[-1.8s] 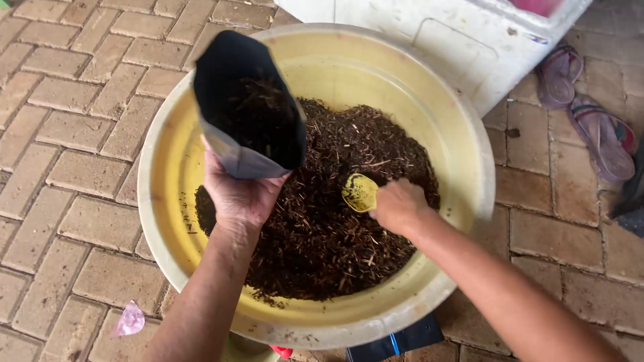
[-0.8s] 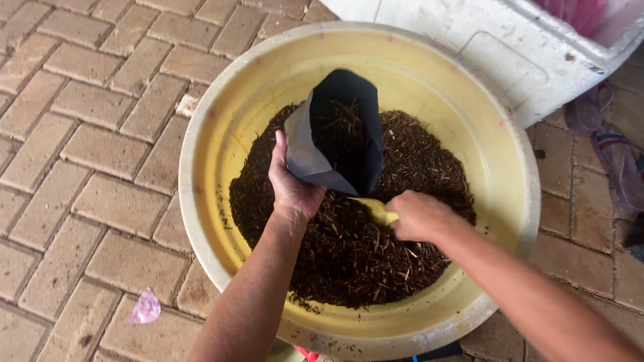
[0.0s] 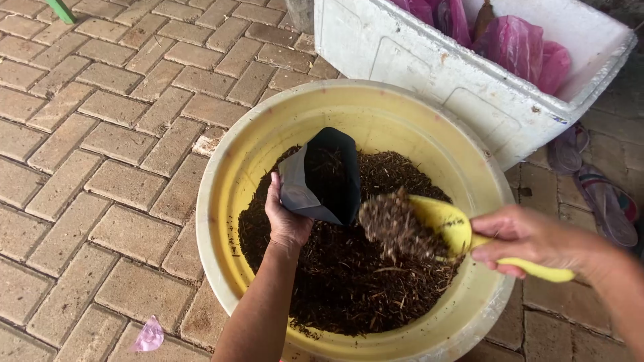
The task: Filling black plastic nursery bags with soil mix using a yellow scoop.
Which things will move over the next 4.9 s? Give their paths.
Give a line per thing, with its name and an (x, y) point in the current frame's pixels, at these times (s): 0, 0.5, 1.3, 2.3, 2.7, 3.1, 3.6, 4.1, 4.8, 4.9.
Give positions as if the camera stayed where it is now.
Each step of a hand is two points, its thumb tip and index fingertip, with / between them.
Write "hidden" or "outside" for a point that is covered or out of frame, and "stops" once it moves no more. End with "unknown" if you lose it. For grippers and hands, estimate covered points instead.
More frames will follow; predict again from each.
soil-filled black nursery bag: (321, 178) (341, 184) (335, 188) (598, 233) (550, 325) (559, 328) (556, 323) (575, 262) (585, 276) (591, 290)
yellow plastic scoop: (463, 235) (391, 171) (405, 238) stops
left hand: (271, 175)/(298, 173) (290, 176)/(326, 174) (295, 177)/(323, 170) (586, 214)/(589, 231) (535, 310)/(535, 316) (597, 313)/(573, 300) (560, 298)/(557, 304) (576, 262)/(574, 265) (597, 282)/(594, 276) (618, 299)/(615, 298)
right hand: (469, 254)/(457, 247) (420, 204)/(416, 180) (416, 224)/(408, 219) outside (614, 329)/(621, 340) (610, 339)/(615, 344) (625, 349)/(615, 344) (635, 260)/outside outside/(643, 283) outside

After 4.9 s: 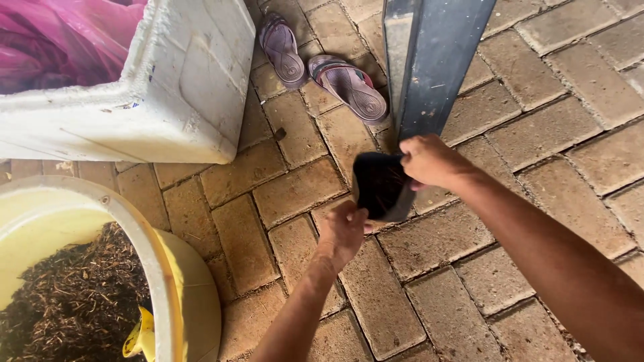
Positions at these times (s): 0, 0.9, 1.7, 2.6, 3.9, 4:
purple flip-flop: (283, 51) (283, 51) (288, 53) (317, 76) (246, 137) (247, 141)
purple flip-flop: (348, 87) (342, 60) (338, 62) (348, 93) (288, 127) (290, 127)
left hand: (366, 213)/(372, 206) (166, 213)/(158, 191) (177, 210)/(176, 191) (167, 202)/(167, 188) (289, 156)/(265, 161) (292, 149)/(271, 153)
right hand: (405, 160)/(405, 169) (309, 80)/(326, 60) (295, 96)/(303, 75) (302, 87)/(311, 72) (266, 166)/(266, 147) (265, 183)/(258, 159)

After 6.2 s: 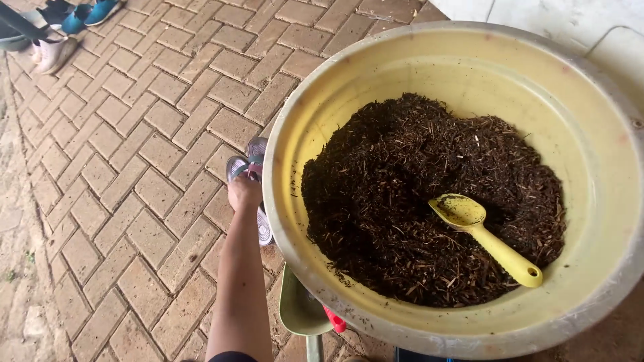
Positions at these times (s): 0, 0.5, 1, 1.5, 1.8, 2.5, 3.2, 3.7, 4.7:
purple flip-flop: (245, 193) (257, 206) stops
purple flip-flop: (259, 164) (267, 185) stops
left hand: (250, 176)/(249, 180) (237, 179)/(237, 182) unknown

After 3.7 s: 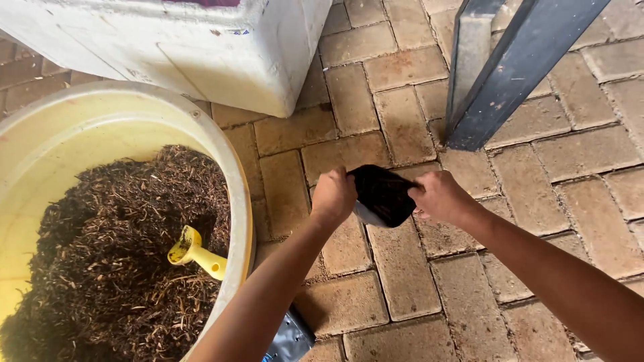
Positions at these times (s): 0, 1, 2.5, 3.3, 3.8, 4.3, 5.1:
soil-filled black nursery bag: (382, 196) (401, 154) (384, 156) stops
empty black nursery bag: hidden hidden hidden (294, 340) (320, 344) (341, 348) (287, 346)
bundle of flat black bags with blue tie: (287, 340) (287, 340) (281, 344) (275, 360) (246, 355) outside outside
left hand: (352, 187)/(347, 188) (337, 154)/(342, 144) outside/(259, 336) (282, 352)/(270, 306) (288, 344)/(290, 323) (328, 331)/(332, 325) (273, 337)/(270, 326)
right hand: (410, 194)/(415, 203) (426, 153)/(437, 158) (305, 332)/(295, 309) (287, 322)/(283, 322) outside (246, 340)/(234, 346) (280, 337)/(292, 319)

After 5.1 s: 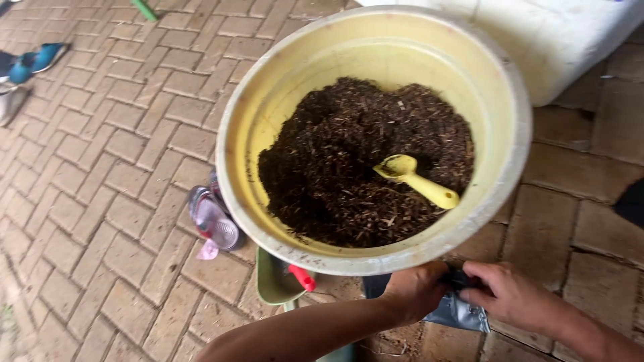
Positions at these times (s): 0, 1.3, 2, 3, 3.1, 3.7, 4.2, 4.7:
empty black nursery bag: (458, 304) (548, 229) (467, 116) (446, 155) (444, 156) (440, 155) stops
left hand: (450, 289)/(447, 278) (518, 225)/(517, 225) (475, 172)/(479, 166) (439, 155)/(441, 164) (440, 158)/(440, 165) (442, 168)/(443, 174) (446, 172)/(440, 180) (446, 171)/(434, 185)
right hand: (457, 293)/(469, 287) (552, 314)/(561, 297) (492, 150)/(493, 137) (456, 174)/(460, 165) (453, 179)/(458, 166) (444, 187)/(448, 172) (446, 184)/(445, 178) (446, 185)/(446, 184)

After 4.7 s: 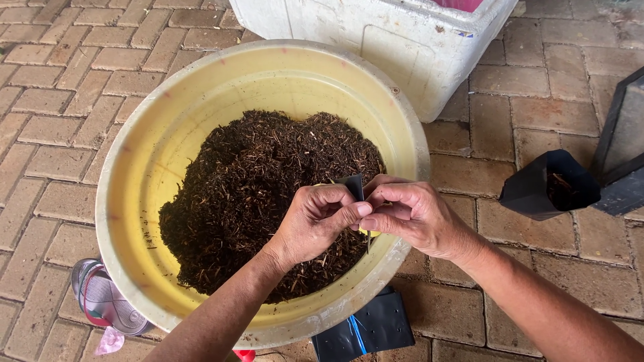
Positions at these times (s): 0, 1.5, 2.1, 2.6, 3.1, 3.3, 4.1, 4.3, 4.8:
empty black nursery bag: (353, 194) (347, 184) (353, 187) (353, 200) (349, 207) (351, 207) (367, 195) (365, 194) (342, 195)
left hand: (364, 208)/(356, 222) (381, 234)/(369, 208) (369, 225)/(372, 207) (367, 227)/(372, 216) (366, 229)/(373, 220) (366, 222)/(372, 214) (338, 214)/(343, 210) (335, 210)/(333, 206) (333, 191)/(337, 180)
right hand: (366, 223)/(366, 220) (379, 189)/(383, 191) (381, 190)/(380, 193) (384, 189)/(379, 193) (380, 192)/(375, 196) (381, 190)/(374, 196) (390, 174)/(386, 172) (387, 176)/(382, 176) (341, 185)/(339, 187)

